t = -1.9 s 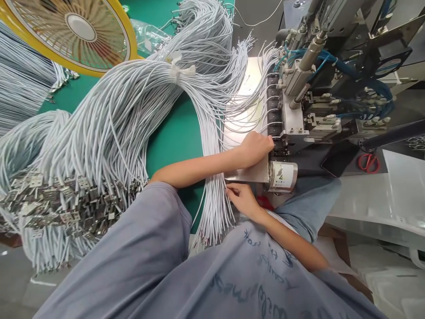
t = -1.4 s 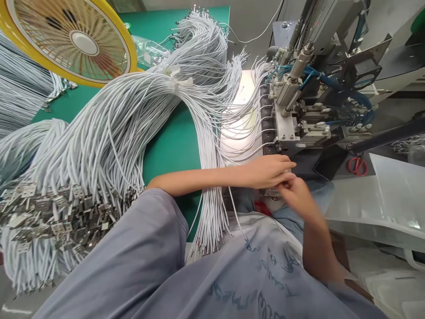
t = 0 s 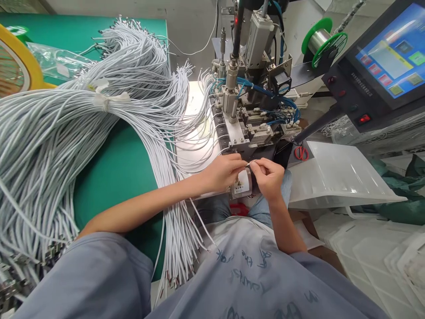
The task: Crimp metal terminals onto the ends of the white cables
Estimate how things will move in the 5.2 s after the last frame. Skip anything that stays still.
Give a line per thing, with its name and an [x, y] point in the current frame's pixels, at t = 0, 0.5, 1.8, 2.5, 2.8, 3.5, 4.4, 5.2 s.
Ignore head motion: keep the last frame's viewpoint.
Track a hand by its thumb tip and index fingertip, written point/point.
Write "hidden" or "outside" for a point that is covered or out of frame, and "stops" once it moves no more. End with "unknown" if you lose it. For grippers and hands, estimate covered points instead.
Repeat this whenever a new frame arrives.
white cable: [201, 170] [200, 168] [199, 164] [191, 160] [208, 147] stops
white cable: hidden hidden hidden [193, 210] [197, 177] [199, 174] [198, 173] [199, 170]
left hand: [242, 167]/[247, 171] [240, 166]/[241, 171] [229, 163]/[233, 163] [219, 157]/[220, 159] [242, 175]/[238, 179] [247, 171]/[252, 176] [240, 168]/[237, 173] [242, 168]/[243, 173]
right hand: [251, 162]/[248, 168] [248, 160]/[244, 163] [242, 156]/[243, 163] [195, 218]/[194, 221] [226, 194]/[227, 203] [252, 169]/[250, 168] [249, 167]/[245, 173] [251, 160]/[251, 153]

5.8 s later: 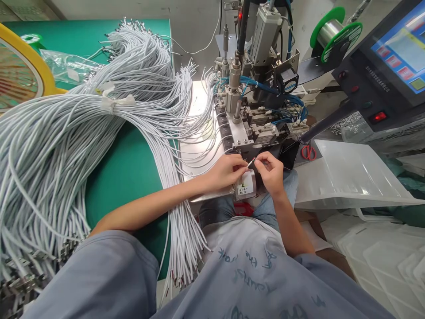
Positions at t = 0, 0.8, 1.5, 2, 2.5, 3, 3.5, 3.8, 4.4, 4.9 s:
white cable: [201, 172] [202, 167] [203, 167] [203, 167] [198, 165] [198, 159] [198, 160] [198, 160] [213, 146] [213, 146]
white cable: hidden hidden hidden hidden hidden hidden [194, 219] [201, 214] [203, 183] [199, 173]
left hand: [247, 168]/[248, 173] [236, 164]/[240, 165] [237, 164]/[241, 162] [236, 165]/[241, 163] [224, 165]/[225, 170] [221, 159]/[225, 156] [221, 160]/[225, 160] [229, 160]/[229, 164] [260, 194]/[253, 190] [246, 170]/[248, 174]
right hand: [255, 160]/[255, 164] [250, 159]/[250, 163] [247, 160]/[247, 161] [245, 157]/[247, 160] [251, 152]/[255, 160] [196, 224]/[194, 224] [189, 222]/[193, 218] [191, 222]/[196, 218] [227, 205]/[222, 206] [253, 169]/[253, 165]

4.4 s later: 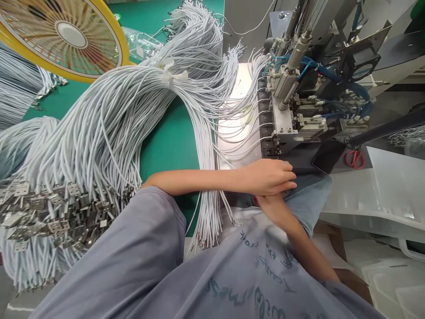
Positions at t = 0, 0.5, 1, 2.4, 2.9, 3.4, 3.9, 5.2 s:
white cable: [236, 162] [234, 151] [236, 149] [234, 147] [236, 146] [235, 148] [233, 141] [230, 142]
left hand: [296, 184]/[285, 180] [284, 157]/[284, 162] [285, 156]/[286, 160] [269, 149]/[272, 152] [270, 152]/[275, 150] [270, 153]/[274, 151] [262, 151]/[259, 155] [260, 146]/[260, 151]
right hand: [254, 188]/[248, 188] [293, 156]/[293, 154] [291, 154]/[287, 155] [284, 148]/[281, 149] [282, 149]/[282, 151] [282, 145]/[281, 148] [286, 143]/[287, 151] [224, 191]/[220, 191]

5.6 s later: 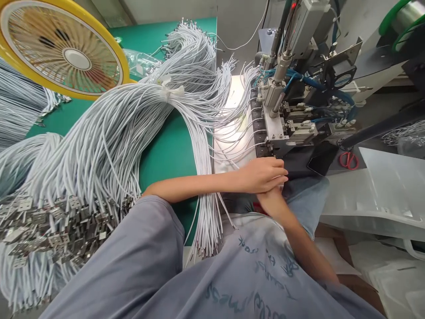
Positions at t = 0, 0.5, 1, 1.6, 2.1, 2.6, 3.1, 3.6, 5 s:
white cable: [232, 165] [236, 158] [238, 157] [238, 157] [237, 154] [235, 154] [234, 152] [234, 150] [231, 154]
left hand: [287, 179]/[282, 178] [283, 164]/[285, 166] [286, 164]/[287, 169] [278, 163]/[280, 169] [273, 159]/[273, 165] [271, 156]/[271, 160] [265, 155]/[272, 154] [265, 156]/[271, 156] [264, 159]/[263, 163]
right hand: [254, 183]/[248, 180] [291, 164]/[288, 160] [288, 162]/[284, 160] [287, 160]/[282, 164] [286, 160]/[284, 171] [284, 155]/[279, 154] [278, 152]/[276, 154] [277, 152]/[275, 155] [240, 195]/[238, 198]

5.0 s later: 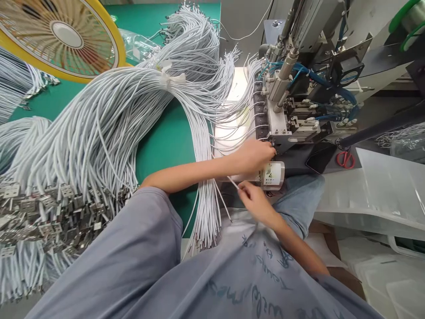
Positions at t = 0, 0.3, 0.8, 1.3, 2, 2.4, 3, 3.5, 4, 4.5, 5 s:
white cable: [232, 147] [243, 133] stops
white cable: [233, 183] [233, 156] [245, 150] [247, 151] [248, 150] [246, 150] [248, 147] [244, 148] [242, 148] [232, 146] [233, 144]
left hand: [265, 155]/[263, 158] [284, 170]/[283, 167] [289, 167]/[286, 172] [286, 164]/[288, 171] [288, 164]/[282, 170] [288, 163]/[282, 168] [294, 163]/[281, 169] [290, 160]/[281, 168] [290, 159]/[283, 168] [268, 150]/[267, 154] [263, 153]/[270, 153]
right hand: [239, 190]/[237, 193] [276, 174]/[279, 178] [300, 163]/[293, 162] [294, 164]/[288, 167] [295, 161]/[286, 164] [294, 158]/[287, 166] [294, 158]/[292, 152] [293, 157]/[292, 155] [296, 155]/[295, 158] [280, 148]/[278, 151] [277, 149]/[275, 151]

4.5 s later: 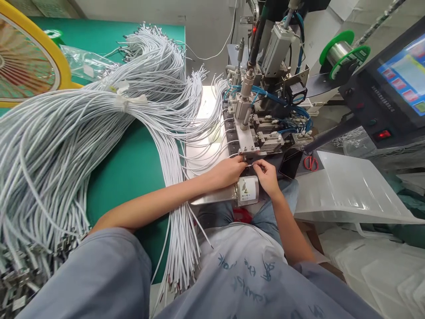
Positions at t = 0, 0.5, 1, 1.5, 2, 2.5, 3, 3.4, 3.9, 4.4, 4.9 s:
white cable: [204, 170] [205, 168] [207, 167] [205, 165] [198, 166] [219, 153] stops
white cable: [203, 230] [203, 230] [203, 230] [203, 230] [203, 230] [206, 184] [205, 171] stops
left hand: [242, 168]/[243, 171] [238, 170]/[245, 169] [240, 171]/[244, 170] [232, 170]/[231, 175] [226, 163]/[230, 163] [259, 188]/[257, 184] [252, 173]/[253, 179] [249, 173]/[253, 179] [253, 174]/[251, 180] [247, 172]/[249, 178] [251, 172]/[249, 180]
right hand: [253, 165]/[252, 167] [251, 165]/[250, 167] [251, 163]/[250, 164] [250, 162]/[253, 170] [208, 223]/[205, 224] [242, 195]/[241, 200] [259, 173]/[255, 172] [257, 172]/[254, 174] [256, 169]/[252, 172] [256, 169]/[254, 177] [256, 167]/[256, 163]

